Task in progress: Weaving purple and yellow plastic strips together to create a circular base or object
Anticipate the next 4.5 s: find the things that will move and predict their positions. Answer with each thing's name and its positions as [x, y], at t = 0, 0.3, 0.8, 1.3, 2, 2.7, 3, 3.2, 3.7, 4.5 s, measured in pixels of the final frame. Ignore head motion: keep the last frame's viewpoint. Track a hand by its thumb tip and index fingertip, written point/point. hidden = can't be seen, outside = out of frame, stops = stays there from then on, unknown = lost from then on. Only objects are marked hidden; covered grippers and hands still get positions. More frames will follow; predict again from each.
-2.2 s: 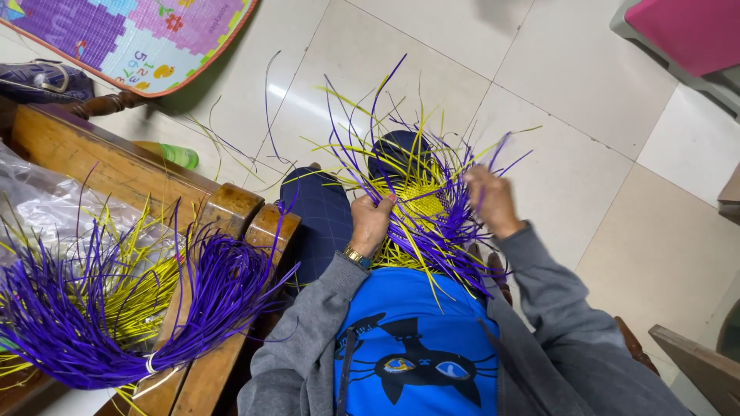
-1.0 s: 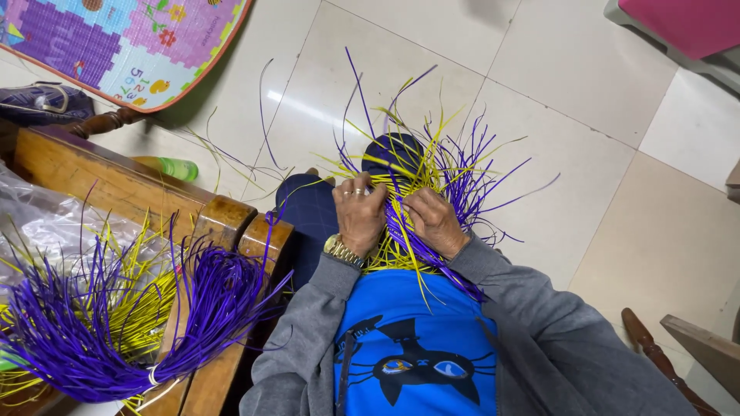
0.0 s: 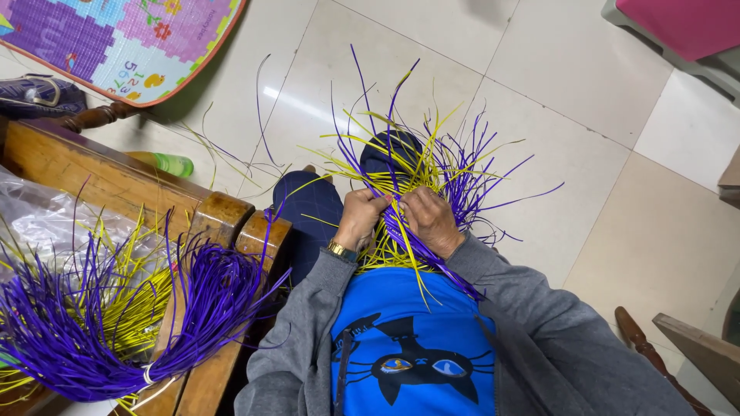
right hand: [403, 201]/[404, 200] [400, 200]/[403, 200] [400, 207]/[394, 207] [401, 207]/[401, 206] [396, 190]/[398, 204] [405, 200]/[399, 198] [405, 205]/[401, 206] [409, 202]/[411, 218] [378, 225]/[393, 215] [386, 216]/[397, 208]

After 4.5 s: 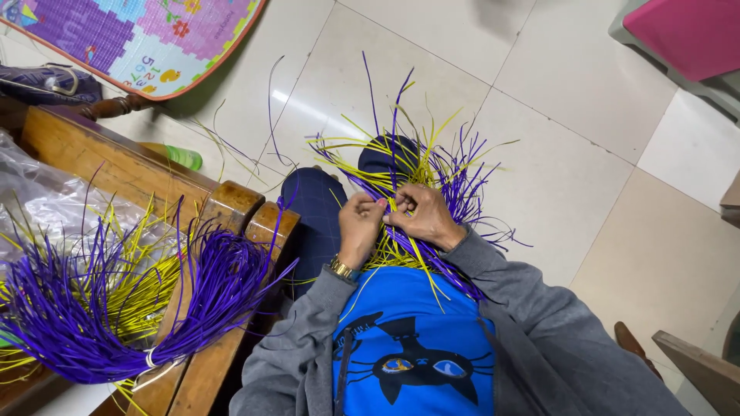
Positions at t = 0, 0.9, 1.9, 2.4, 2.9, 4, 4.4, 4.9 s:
left hand: [384, 202]/[377, 200] [381, 213]/[388, 218] [377, 213]/[386, 213] [385, 211]/[389, 210] [376, 209]/[381, 207] [375, 202]/[377, 206] [380, 204]/[382, 212] [375, 209]/[381, 210]
right hand: [388, 215]/[400, 208] [402, 209]/[393, 211] [393, 211]/[380, 202] [391, 211]/[379, 203] [382, 208]/[380, 205] [388, 227]/[379, 213] [377, 202]/[374, 200] [381, 209]/[377, 210]

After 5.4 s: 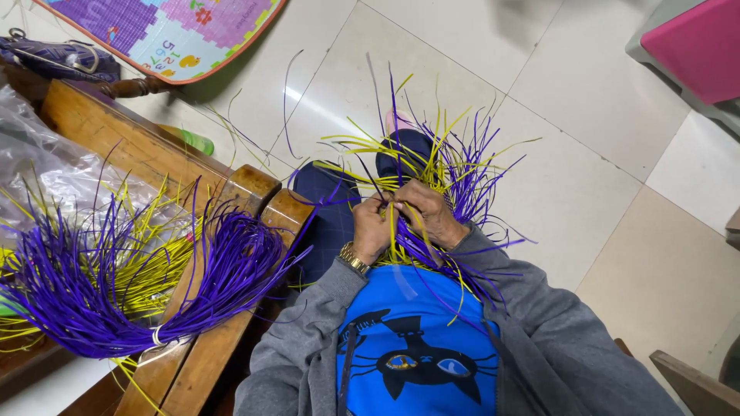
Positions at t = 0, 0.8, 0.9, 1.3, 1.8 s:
purple and yellow woven piece: [424, 208] [426, 203] [429, 201] [435, 205] [448, 202]
left hand: [394, 205]/[396, 204] [395, 199]/[402, 205] [400, 199]/[405, 206] [406, 193]/[408, 202] [382, 126]/[388, 133]
right hand: [397, 201]/[391, 201] [400, 207]/[407, 204] [400, 215]/[408, 215] [397, 235]/[415, 227] [409, 227]/[426, 223]

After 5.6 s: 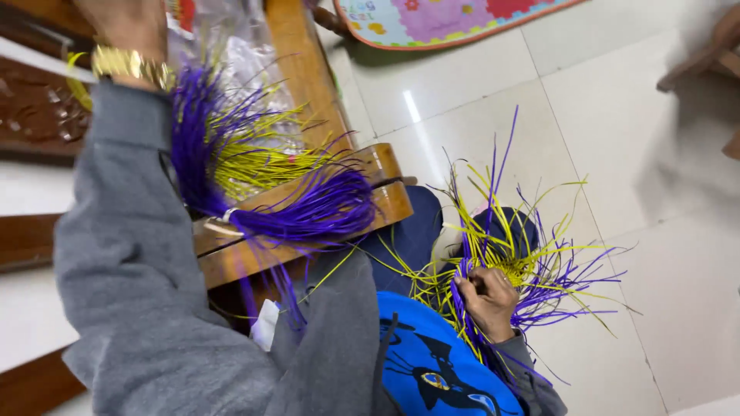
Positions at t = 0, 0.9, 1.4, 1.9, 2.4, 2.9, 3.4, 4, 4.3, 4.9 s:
purple and yellow woven piece: [504, 273] [550, 256] [564, 262] [576, 265] [563, 263] [555, 259] [554, 261] [552, 263] stops
left hand: outside [239, 124]/[226, 125] [324, 47]/outside [542, 245]/[533, 234] [530, 223]/[523, 224] [528, 230]/[528, 234] [532, 237]/[532, 235] [532, 230]/[534, 235] [535, 244]/[532, 245] [534, 240]/[528, 241]
right hand: [457, 278]/[469, 278] [500, 253]/[514, 256] [516, 254]/[525, 254] [531, 254]/[541, 260] [536, 256]/[544, 261] [531, 263]/[536, 263] [544, 255]/[550, 243] [551, 248]/[553, 241] [563, 228]/[562, 232] [600, 196]/[599, 198]

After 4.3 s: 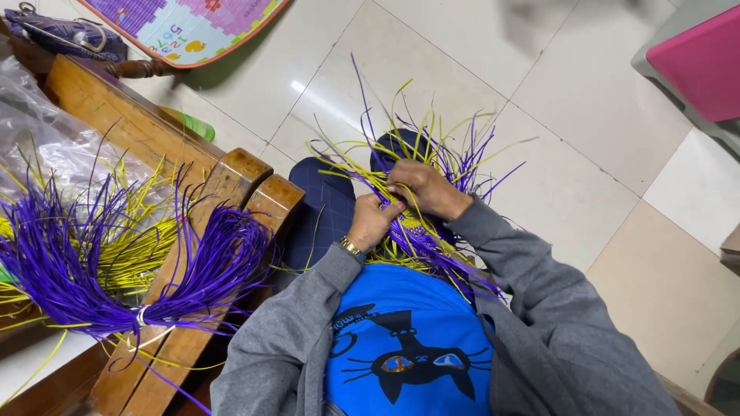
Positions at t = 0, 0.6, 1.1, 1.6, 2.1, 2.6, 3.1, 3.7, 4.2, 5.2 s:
purple and yellow woven piece: [416, 217] [414, 218] [420, 217] [417, 214] [419, 210] [421, 197] [423, 198] [433, 200] [434, 194] [407, 200]
left hand: [397, 208]/[397, 211] [397, 205]/[395, 209] [401, 203]/[401, 206] [399, 206]/[399, 206] [387, 194]/[390, 203] [385, 182]/[388, 187] [403, 190]/[398, 194] [411, 197]/[404, 203] [394, 193]/[391, 200] [326, 243]/[325, 249]
right hand: [389, 185]/[392, 188] [372, 150]/[371, 153] [403, 201]/[399, 199] [380, 176]/[383, 179] [387, 210]/[412, 198] [406, 261]/[408, 226] [407, 262]/[405, 220] [524, 259]/[517, 205] [336, 260]/[319, 235] [215, 263]/[230, 265]

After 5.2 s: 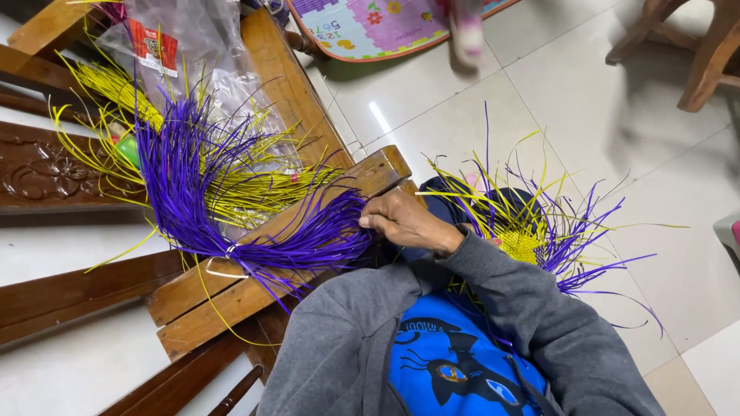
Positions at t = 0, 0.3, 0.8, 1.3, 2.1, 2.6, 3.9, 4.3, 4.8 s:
purple and yellow woven piece: [517, 247] [518, 249] [523, 254] [507, 251] [580, 261] stops
single purple plastic strip: hidden hidden hidden hidden [543, 246] [629, 255] [600, 237] [641, 130] [612, 108]
left hand: [414, 250]/[407, 256] [410, 260]/[404, 264] [470, 226]/[461, 231] [484, 242]/[475, 244] [538, 239]/[541, 245] [542, 248]/[548, 245] [506, 226]/[518, 227] [473, 174]/[485, 167] [550, 237]/[548, 236]
right hand: [362, 221]/[369, 229] [374, 224]/[373, 224] [376, 239]/[383, 235] [563, 198]/[555, 205] [541, 257]/[551, 243] [701, 263]/[704, 259] [685, 251]/[680, 248] [701, 248]/[696, 245] [579, 248]/[571, 248]

